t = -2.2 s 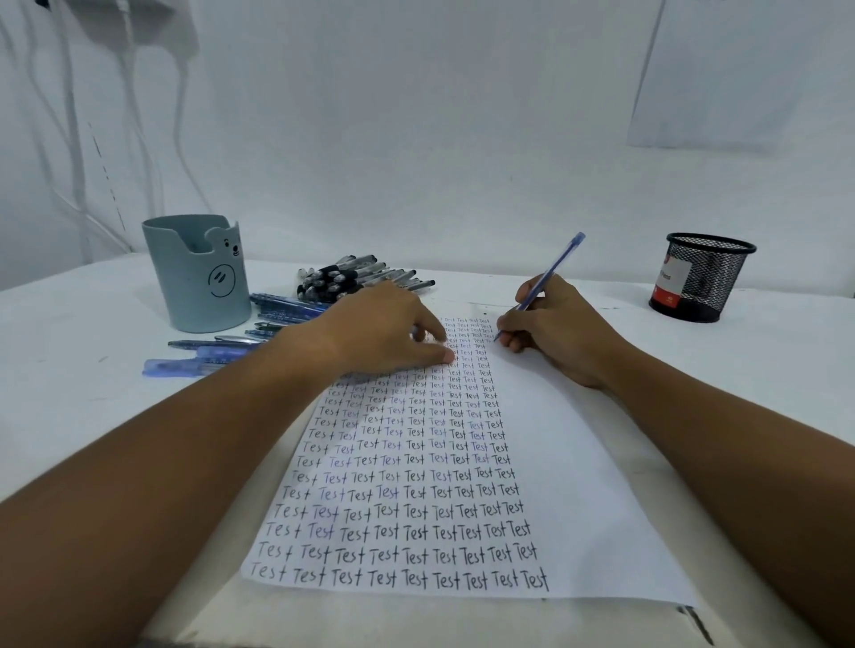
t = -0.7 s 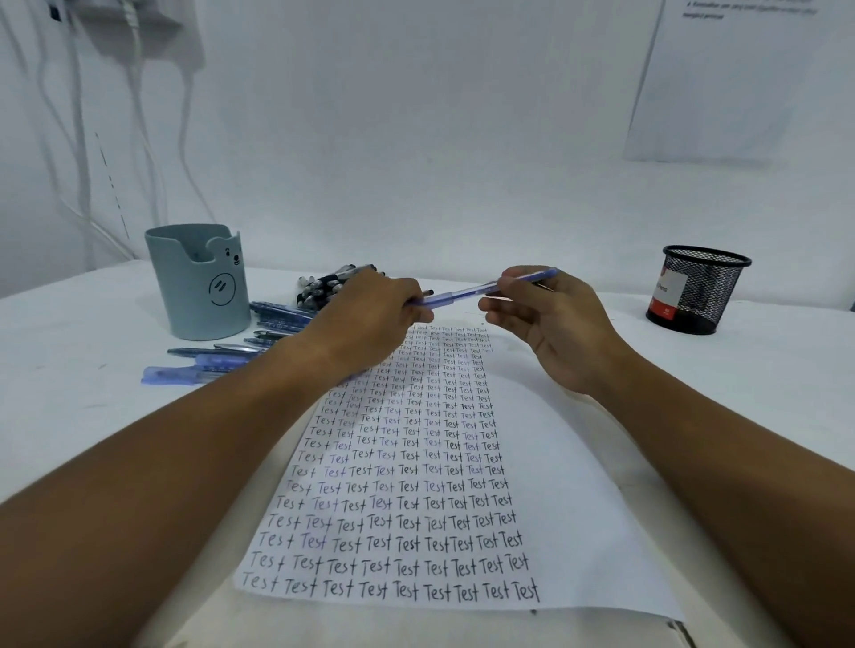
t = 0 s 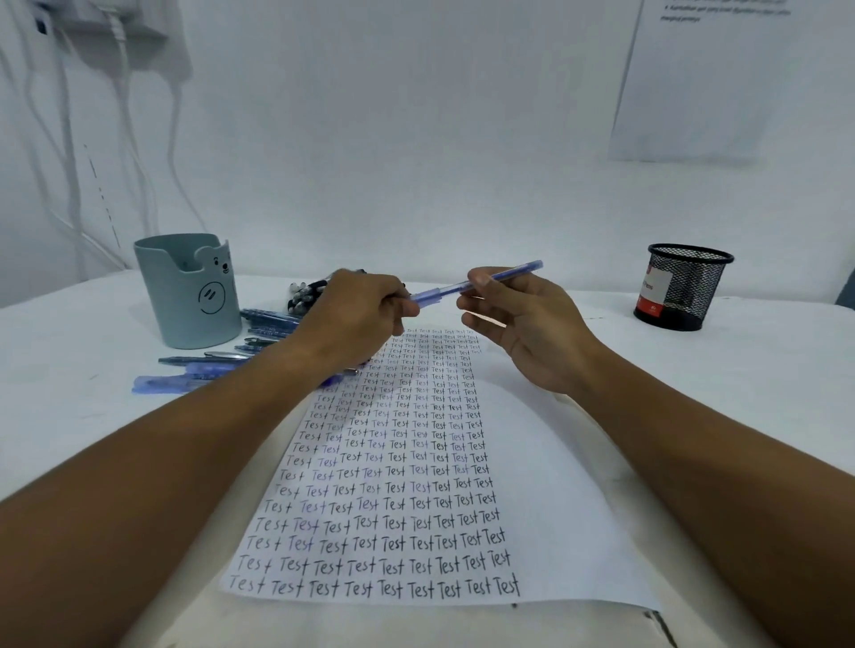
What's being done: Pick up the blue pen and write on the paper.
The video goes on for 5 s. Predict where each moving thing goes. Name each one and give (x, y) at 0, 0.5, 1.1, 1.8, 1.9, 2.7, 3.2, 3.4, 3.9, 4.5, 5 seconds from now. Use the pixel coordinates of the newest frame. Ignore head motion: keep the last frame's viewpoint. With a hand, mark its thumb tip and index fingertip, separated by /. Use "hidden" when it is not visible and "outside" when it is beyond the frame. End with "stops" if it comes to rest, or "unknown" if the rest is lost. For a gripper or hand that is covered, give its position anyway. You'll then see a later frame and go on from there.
light blue stick pen: (478, 281) (559, 275) (538, 312) (551, 307) (550, 307) hidden hidden hidden hidden hidden hidden
blue retractable pen: hidden (345, 349) (345, 349) (345, 349) (361, 342) (396, 313) (422, 308) (433, 292) (503, 290) (549, 292) (522, 295)
left hand: (395, 297)/(413, 314) (327, 313)/(363, 319) (356, 338)/(374, 347) (347, 355)/(369, 352) (341, 355)/(362, 351) (385, 325)/(401, 310) (403, 328)/(407, 318) (408, 310)/(410, 309) (411, 277)/(415, 297) (426, 352)/(436, 350) (437, 368)/(447, 364)
right hand: (476, 278)/(470, 277) (548, 278)/(543, 279) (556, 304)/(556, 305) (562, 326)/(560, 330) (563, 328)/(558, 338) (457, 318)/(448, 307) (468, 296)/(459, 291) (477, 285)/(471, 271) (525, 246)/(516, 246) (555, 258)/(539, 272) (496, 306)/(512, 296)

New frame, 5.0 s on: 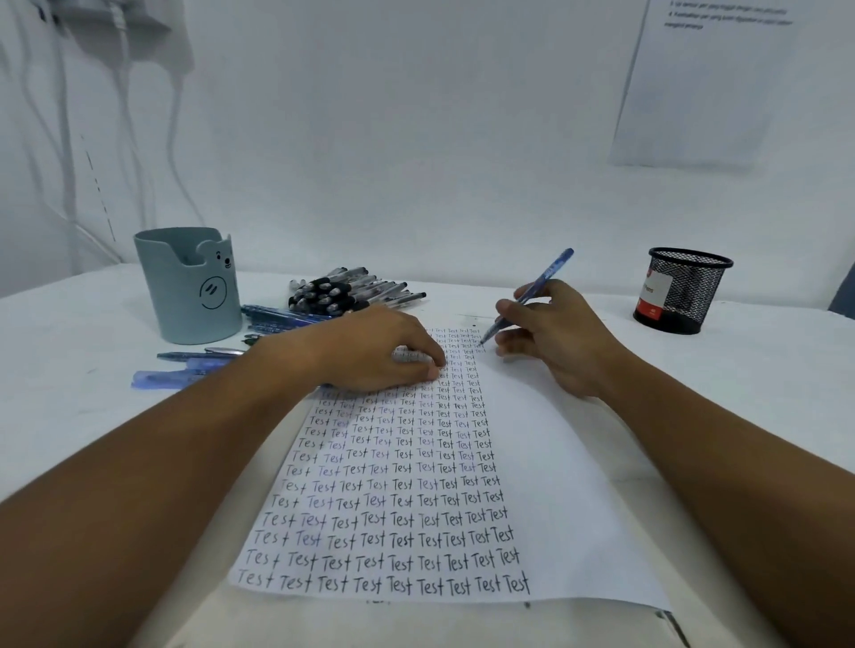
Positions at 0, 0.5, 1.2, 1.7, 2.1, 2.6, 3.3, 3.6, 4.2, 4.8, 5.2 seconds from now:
blue retractable pen: (528, 295) (527, 303) (524, 301) (525, 303) (527, 304) (531, 304) (536, 293) (534, 296) (564, 262) (563, 312) (554, 315)
black pen: (351, 350) (351, 350) (351, 350) (351, 350) (351, 350) (351, 350) (351, 350) (351, 350) (348, 353) (382, 335) (409, 333)
left hand: (441, 367)/(450, 363) (439, 368)/(450, 362) (438, 367)/(449, 361) (438, 368)/(449, 361) (438, 367)/(449, 362) (439, 369)/(450, 363) (334, 325)/(355, 329) (338, 338)/(354, 337) (339, 351)/(353, 348) (353, 324)/(372, 333) (380, 326)/(396, 331)
right hand: (500, 306)/(515, 296) (490, 339)/(513, 308) (486, 337)/(510, 312) (491, 344)/(512, 312) (492, 343)/(515, 312) (497, 343)/(516, 313) (527, 267)/(516, 286) (526, 264)/(511, 276) (551, 275)/(546, 283) (574, 297)/(577, 314) (548, 320)/(556, 333)

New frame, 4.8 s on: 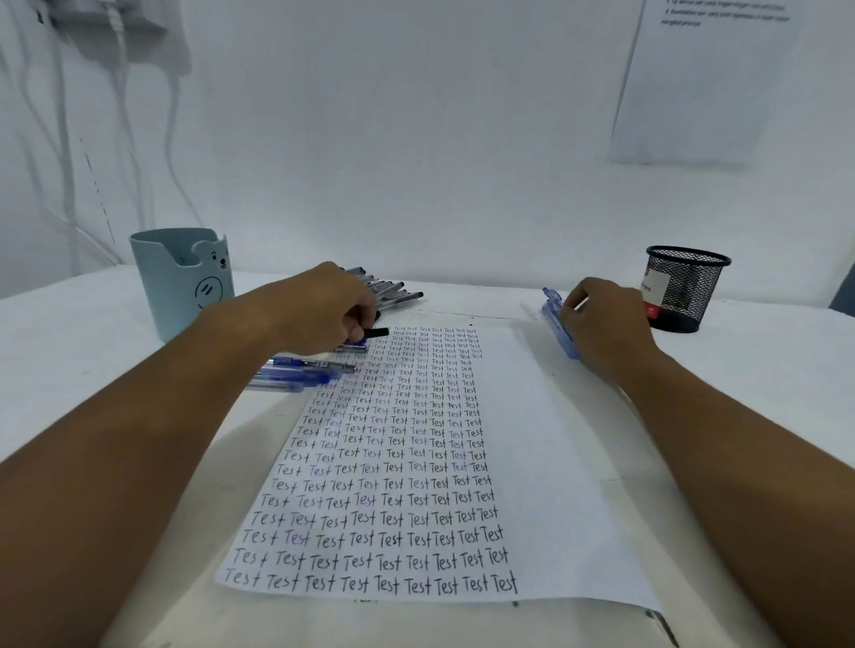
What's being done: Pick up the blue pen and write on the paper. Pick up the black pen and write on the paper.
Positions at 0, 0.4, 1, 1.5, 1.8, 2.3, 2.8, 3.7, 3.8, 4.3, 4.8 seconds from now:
black pen: (369, 334) (393, 331) (398, 337) (416, 323) (427, 319) (441, 299) (515, 291) (522, 309) stops
left hand: (349, 324)/(368, 333) (376, 325)/(392, 331) (384, 335)/(398, 336) (411, 322)/(419, 321) (420, 318)/(426, 315) (413, 316)/(415, 316) (414, 315)/(420, 307) (421, 361)/(429, 359) stops
right hand: (571, 296)/(574, 313) (545, 319)/(553, 332) (554, 314)/(557, 329) (473, 322)/(468, 316) (447, 320)/(449, 320) (489, 279)/(484, 285) (517, 283)/(529, 271) (490, 332)/(513, 312) stops

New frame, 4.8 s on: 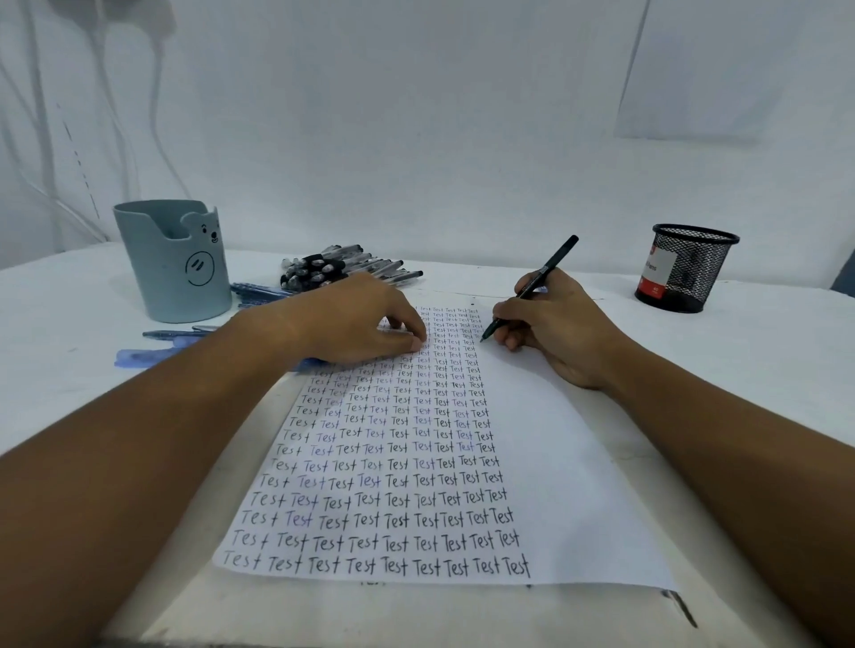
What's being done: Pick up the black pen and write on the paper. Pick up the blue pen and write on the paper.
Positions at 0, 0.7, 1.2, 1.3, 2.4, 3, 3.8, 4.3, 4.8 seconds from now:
black pen: (530, 287) (542, 272) (465, 281) (458, 287) outside outside hidden hidden hidden
left hand: (422, 339)/(432, 338) (420, 325)/(432, 318) (423, 273)/(437, 238) (418, 270)/(422, 261) outside/(815, 322) outside outside outside outside
right hand: (499, 312)/(521, 290) (511, 286)/(520, 284) (470, 291)/(462, 285) (466, 294)/(458, 286) outside outside outside outside outside

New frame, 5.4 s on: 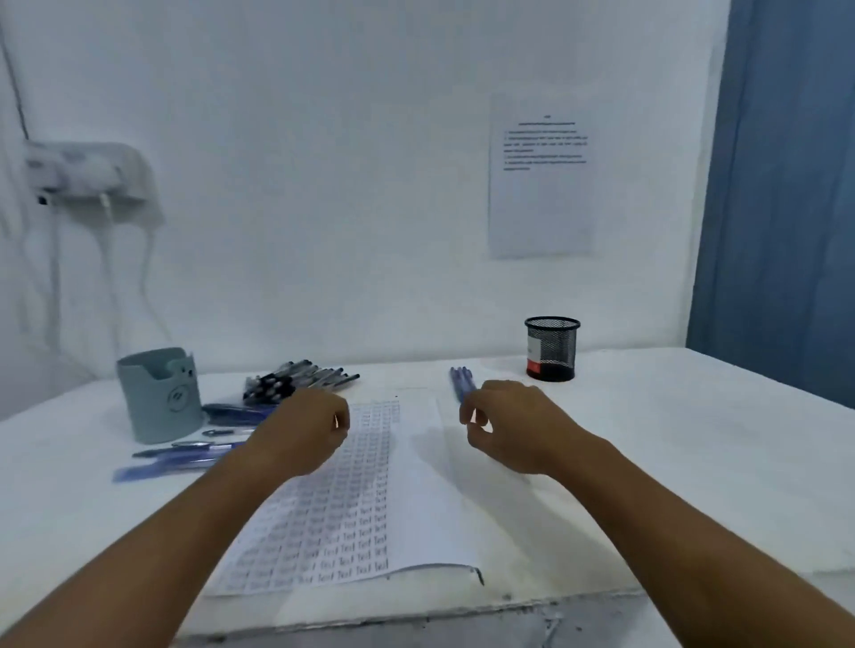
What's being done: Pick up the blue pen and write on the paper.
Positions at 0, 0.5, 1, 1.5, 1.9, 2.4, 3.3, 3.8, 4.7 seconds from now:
dark blue retractable pen: hidden (293, 417) (293, 417) (293, 417) (293, 417) (294, 418) (294, 409) (344, 401) (455, 380)
left hand: (343, 425)/(345, 435) (268, 398)/(292, 400) (271, 410)/(294, 407) (266, 420)/(289, 420) (266, 424)/(290, 417) (268, 420)/(287, 419) (272, 408)/(290, 407) (327, 400)/(341, 390) (343, 417)/(355, 404)
right hand: (466, 420)/(459, 414) (395, 402)/(391, 400) (387, 407)/(385, 407) (387, 407)/(386, 408) (388, 409)/(388, 411) (385, 413)/(383, 411) (379, 408)/(376, 402) (360, 392)/(356, 390) (446, 348)/(440, 337)

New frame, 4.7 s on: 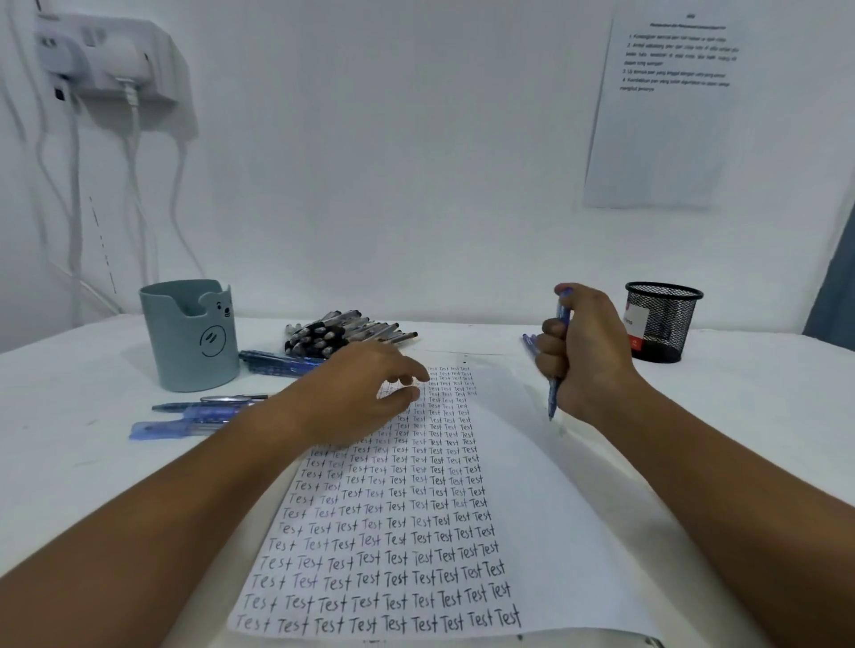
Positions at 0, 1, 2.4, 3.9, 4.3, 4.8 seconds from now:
dark blue retractable pen: (558, 353) (513, 340) (511, 341) (526, 330) (513, 339) (514, 329)
left hand: (422, 386)/(434, 370) (430, 414)/(441, 408) (429, 416)/(441, 409) (340, 356)/(365, 363) (305, 366)/(334, 366) (326, 372)/(354, 367)
right hand: (561, 309)/(554, 295) (478, 378)/(488, 357) (479, 379)/(488, 364) (499, 323)/(498, 346) (499, 309)/(488, 317) (500, 305)/(485, 319)

